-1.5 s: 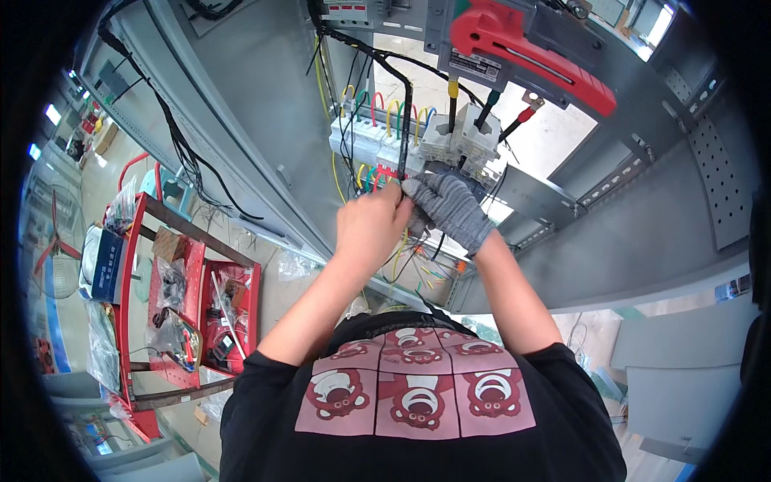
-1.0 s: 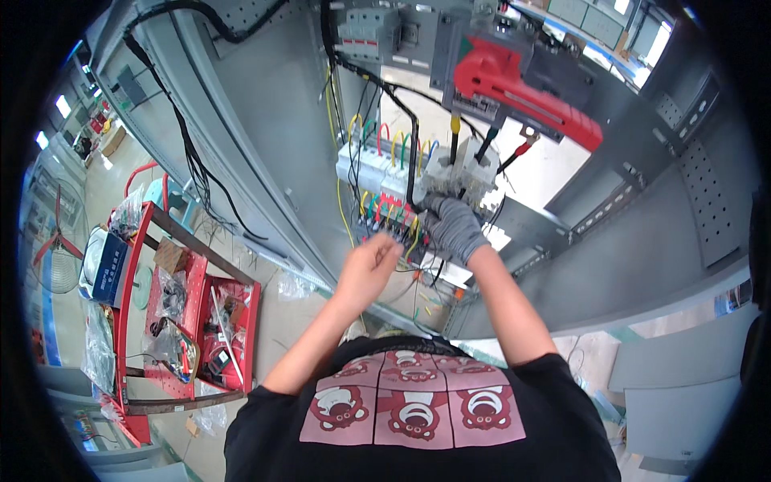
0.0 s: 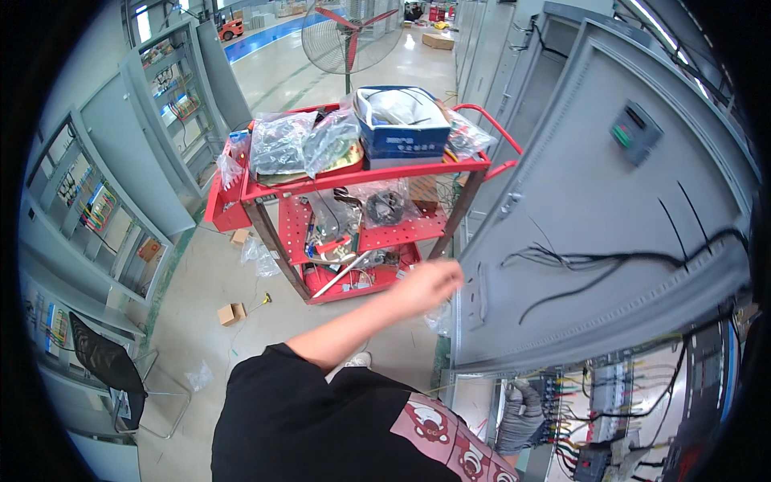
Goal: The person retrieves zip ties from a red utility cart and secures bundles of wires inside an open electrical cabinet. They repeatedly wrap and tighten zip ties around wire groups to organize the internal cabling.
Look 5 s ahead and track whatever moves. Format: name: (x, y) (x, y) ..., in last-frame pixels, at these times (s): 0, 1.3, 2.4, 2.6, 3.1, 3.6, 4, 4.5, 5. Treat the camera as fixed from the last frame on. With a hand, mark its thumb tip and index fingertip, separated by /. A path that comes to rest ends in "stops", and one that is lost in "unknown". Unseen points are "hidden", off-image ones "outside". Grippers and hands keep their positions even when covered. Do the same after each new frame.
left hand: (459, 284)/(456, 280) (325, 157)/(326, 155) (321, 157)/(316, 158) (326, 168)/(328, 166) (326, 162)/(321, 156) (331, 165)/(324, 164) (318, 171)/(313, 150) (315, 172)/(313, 155) (315, 170)/(312, 157)
right hand: (515, 391)/(518, 385) (368, 148)/(367, 140) (346, 165)/(342, 162) (351, 165)/(349, 156) (343, 163)/(335, 151) (348, 172)/(341, 158) (342, 165)/(335, 159) (324, 147)/(324, 138) (344, 146)/(338, 145)

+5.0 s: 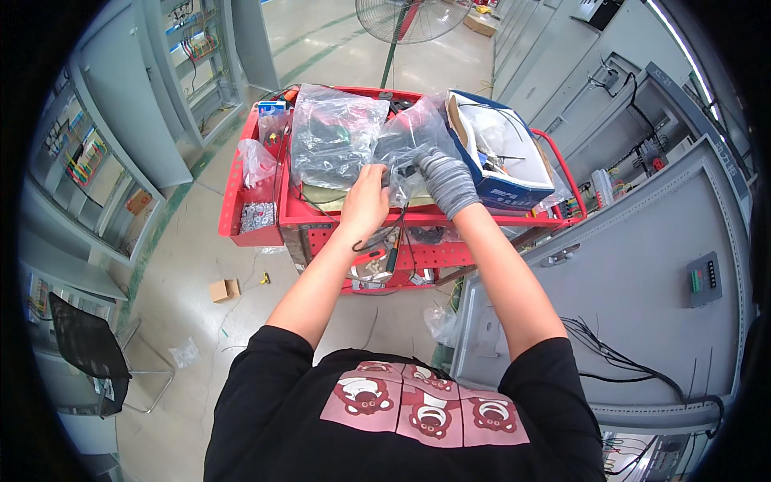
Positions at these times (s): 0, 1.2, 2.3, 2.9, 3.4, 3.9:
black wire bundle: hidden (622, 473) (622, 473) (626, 457) (626, 474) (628, 476)
black zip tie: hidden hidden outside outside (654, 477) (650, 473)
left hand: (383, 190)/(382, 171) (566, 328)/(571, 321) outside (624, 462)/(632, 453) (631, 473)/(635, 472) (634, 475)/(636, 475)

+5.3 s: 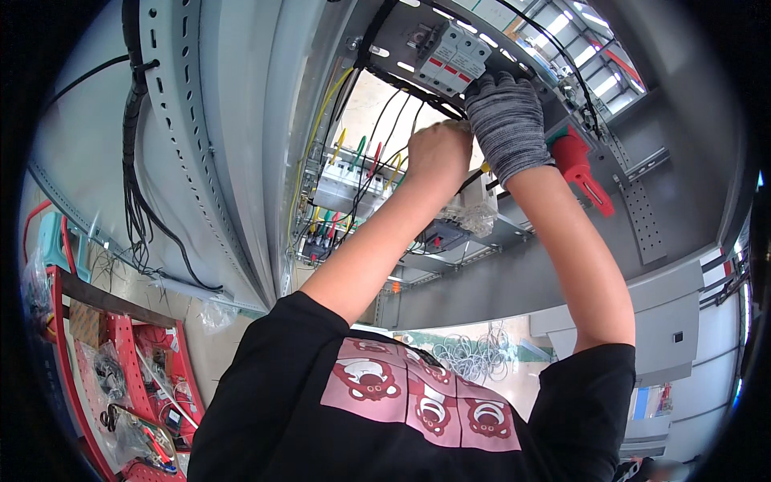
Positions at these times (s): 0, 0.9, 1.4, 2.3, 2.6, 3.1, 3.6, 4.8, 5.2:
black zip tie: (464, 114) (472, 110) (471, 106) (468, 100) (461, 114) (450, 121) stops
left hand: (464, 145)/(458, 146) (464, 134)/(465, 124) (459, 124)/(467, 110) (466, 129)/(464, 102) (450, 141)/(444, 127) (449, 118)/(454, 112) (430, 108)/(434, 102) (447, 113)/(441, 104) (451, 123)/(448, 108)
right hand: (485, 111)/(483, 95) (497, 110)/(491, 95) (499, 108)/(485, 92) (489, 117)/(486, 102) (478, 133)/(475, 119) (444, 170)/(444, 163) (446, 141)/(438, 129) (442, 135)/(445, 134) (436, 136)/(432, 133)

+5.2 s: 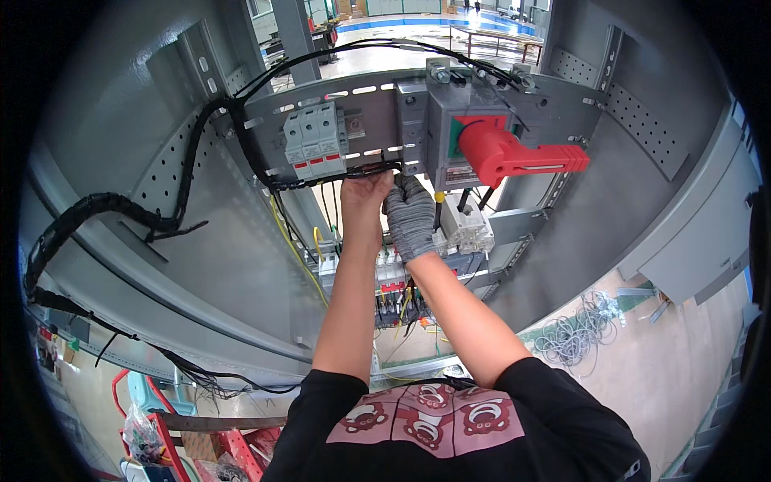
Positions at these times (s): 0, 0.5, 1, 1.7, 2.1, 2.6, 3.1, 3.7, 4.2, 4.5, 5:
black wire bundle: (395, 169) (393, 169) (384, 169) (385, 169) (384, 171) (384, 167) (385, 168) (348, 163) (328, 182) hidden hidden
left hand: (388, 171)/(378, 158) (388, 178)/(379, 166) (385, 178)/(383, 176) (386, 184)/(387, 182) (385, 187)/(387, 183) (360, 177)/(360, 170) (357, 174)/(366, 166) (341, 159)/(347, 163) (329, 160)/(323, 154) (535, 313)/(531, 297) (621, 337)/(626, 335)
right hand: (391, 186)/(389, 182) (392, 182)/(386, 175) (401, 170)/(392, 164) (393, 173)/(385, 170) (395, 171)/(390, 171) (380, 173)/(378, 167) (378, 169)/(373, 168) (373, 194)/(368, 194) (574, 370)/(567, 364) (673, 399)/(665, 393) (729, 328)/(723, 323)

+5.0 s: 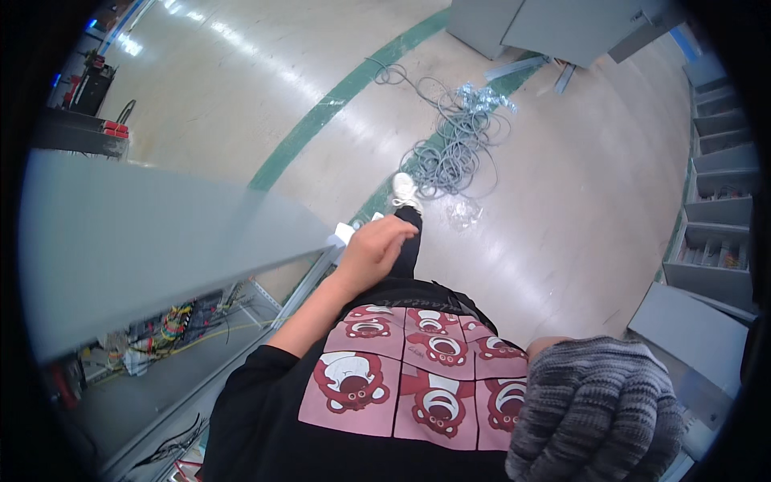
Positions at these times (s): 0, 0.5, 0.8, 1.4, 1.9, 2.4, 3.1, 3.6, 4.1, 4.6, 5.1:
black wire bundle: hidden hidden hidden hidden hidden (69, 312) (80, 330) (78, 311) (73, 310) (72, 311) (73, 303)
left hand: (401, 239)/(410, 232) (307, 84)/(310, 79) (278, 77)/(278, 75) (183, 104)/(184, 106) (132, 186)/(133, 190) (80, 276)/(76, 283) (87, 322)/(91, 332) (84, 306)/(89, 313) (81, 309)/(81, 315) (83, 293)/(74, 302) (79, 302)/(80, 303)

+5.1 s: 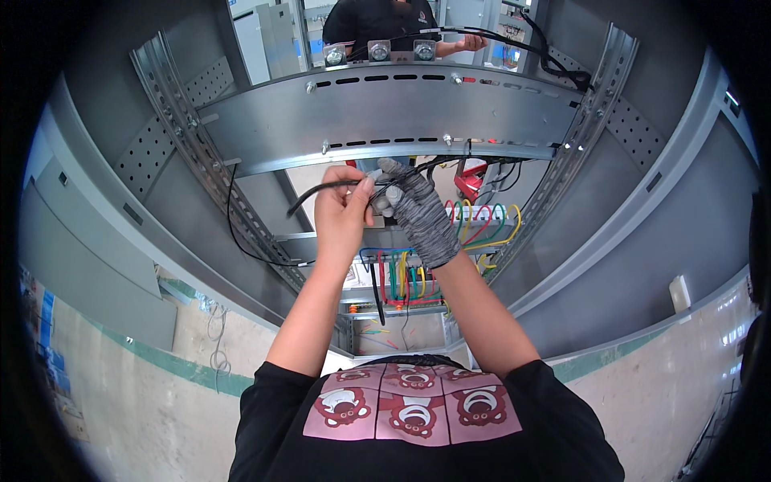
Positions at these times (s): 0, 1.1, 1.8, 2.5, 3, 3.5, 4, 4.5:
black wire bundle: (383, 182) (387, 178) (379, 163) (378, 165) (373, 165) (378, 166) stops
black zip tie: hidden hidden hidden hidden hidden (437, 140) (430, 136) (414, 135)
left hand: (372, 185)/(365, 181) (351, 204)/(344, 202) (376, 192)/(368, 182) (404, 156)/(414, 158) (395, 157)/(404, 154) (403, 156)/(410, 151) stops
right hand: (388, 186)/(381, 173) (394, 182)/(382, 174) (389, 158)/(385, 165) (503, 396)/(495, 364) (601, 357)/(610, 301) (471, 130)/(471, 129) (464, 149)/(450, 126) (460, 170)/(430, 143)

